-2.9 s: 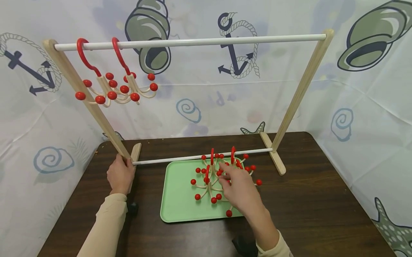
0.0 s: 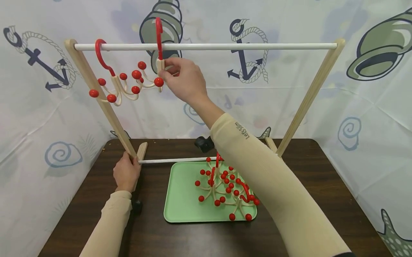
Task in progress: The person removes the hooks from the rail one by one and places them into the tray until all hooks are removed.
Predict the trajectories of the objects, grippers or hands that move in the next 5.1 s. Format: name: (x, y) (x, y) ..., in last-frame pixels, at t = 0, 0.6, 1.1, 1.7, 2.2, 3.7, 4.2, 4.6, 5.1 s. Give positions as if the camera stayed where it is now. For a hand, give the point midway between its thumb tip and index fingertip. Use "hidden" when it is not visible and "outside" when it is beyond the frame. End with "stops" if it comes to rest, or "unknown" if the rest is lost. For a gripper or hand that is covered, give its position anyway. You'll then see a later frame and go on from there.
red and cream multi-prong hook: (160, 67) (197, 103) (190, 188) (193, 203) (198, 201) stops
right hand: (156, 69) (189, 104) (182, 187) (185, 203) (190, 199) (201, 188) (192, 172) (167, 132) (131, 87)

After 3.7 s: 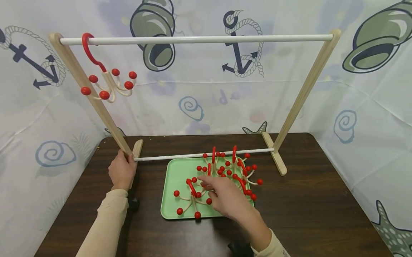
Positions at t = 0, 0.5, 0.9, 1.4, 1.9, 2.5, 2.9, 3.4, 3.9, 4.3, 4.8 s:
red and cream multi-prong hook: (107, 77) (107, 77) (107, 77) (107, 77) (107, 77) (106, 78) (115, 78) (135, 64) (164, 114) (171, 151) (178, 169)
right hand: (197, 185) (187, 169) (160, 129) (121, 83) (102, 75) (98, 76) (107, 77) (127, 62) (158, 114) (165, 153) (172, 166)

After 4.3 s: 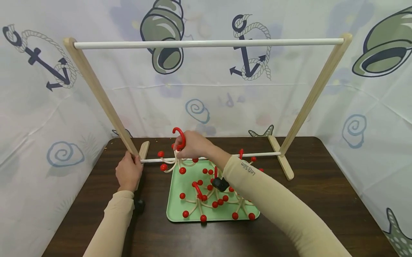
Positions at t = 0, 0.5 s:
red and cream multi-prong hook: (178, 153) (184, 171)
right hand: (172, 155) (178, 168)

